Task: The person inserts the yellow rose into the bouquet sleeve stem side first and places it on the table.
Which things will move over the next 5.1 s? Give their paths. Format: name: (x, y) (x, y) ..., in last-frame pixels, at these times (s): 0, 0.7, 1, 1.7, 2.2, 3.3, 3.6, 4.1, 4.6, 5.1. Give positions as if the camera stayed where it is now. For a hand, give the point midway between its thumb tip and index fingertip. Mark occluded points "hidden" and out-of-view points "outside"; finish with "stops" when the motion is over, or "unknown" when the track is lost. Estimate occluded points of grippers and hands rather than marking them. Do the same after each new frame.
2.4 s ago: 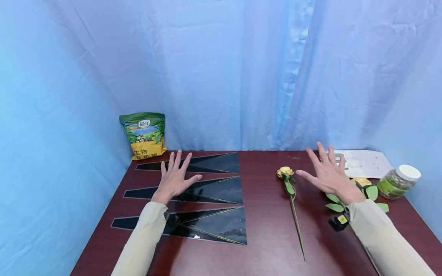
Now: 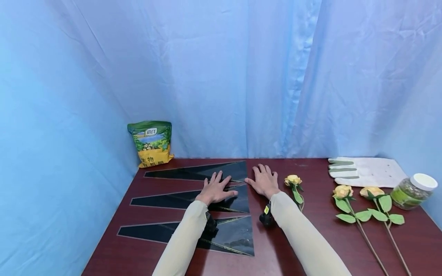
right hand: (253, 172) (251, 168) (250, 162) (250, 160) (248, 162) (244, 166) (247, 167) stops

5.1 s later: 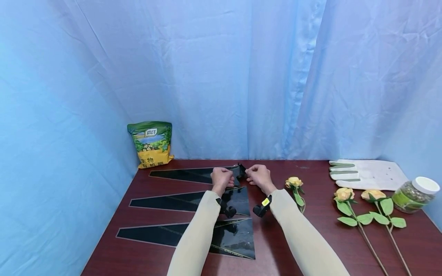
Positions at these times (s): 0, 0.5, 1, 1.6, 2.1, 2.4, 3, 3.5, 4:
yellow rose: (300, 201) (300, 201) (300, 201) (300, 201) (300, 201) (303, 210) (309, 194) (321, 172) (320, 160)
right hand: (249, 170) (250, 165) (276, 164) (310, 200) (309, 216) (305, 221) (309, 206) (312, 179) (306, 167)

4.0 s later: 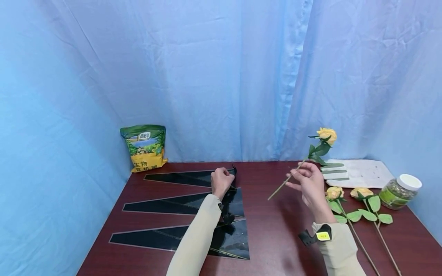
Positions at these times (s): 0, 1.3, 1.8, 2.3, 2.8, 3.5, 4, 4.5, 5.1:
yellow rose: (307, 159) (280, 150) (269, 150) (269, 154) (269, 156) (261, 158) (258, 159) (256, 160) (254, 161)
left hand: (233, 177) (234, 177) (234, 176) (236, 172) (240, 168) (244, 166) stops
right hand: (297, 167) (271, 153) (263, 152) (264, 154) (264, 157) (261, 157) (259, 158) (263, 157) (263, 155)

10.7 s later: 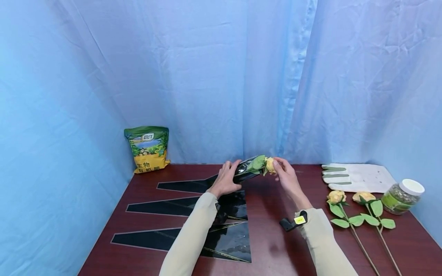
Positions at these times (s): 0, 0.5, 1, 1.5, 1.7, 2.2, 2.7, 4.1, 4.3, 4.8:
yellow rose: (251, 167) (251, 168) (249, 170) (249, 171) (248, 172) (247, 173) (246, 175) (239, 173) (236, 173) (229, 174)
black bouquet sleeve: (211, 183) (212, 182) (213, 182) (214, 181) (214, 181) (214, 180) (214, 180) (207, 179) (205, 179) (198, 180)
left hand: (244, 172) (248, 173) (249, 173) (250, 173) (250, 173) (250, 173) (251, 173) (243, 172) (241, 172) (233, 172)
right hand: (277, 159) (274, 161) (273, 161) (273, 164) (272, 164) (272, 169) (270, 170) (253, 174) (254, 177) (250, 180)

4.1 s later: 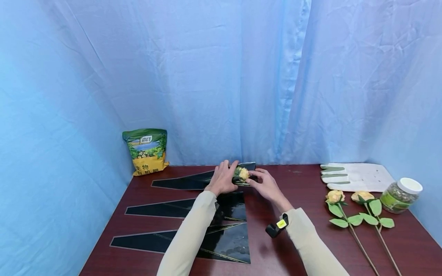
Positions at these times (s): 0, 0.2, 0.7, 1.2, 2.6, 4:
yellow rose: (237, 174) (234, 174) (227, 175) (221, 177) (215, 178) (215, 178)
black bouquet sleeve: (206, 180) (203, 180) (196, 182) (195, 181) (203, 179) (203, 179)
left hand: (242, 173) (239, 173) (232, 173) (225, 175) (217, 172) (228, 208)
right hand: (252, 175) (252, 178) (249, 181) (248, 181) (258, 181) (252, 206)

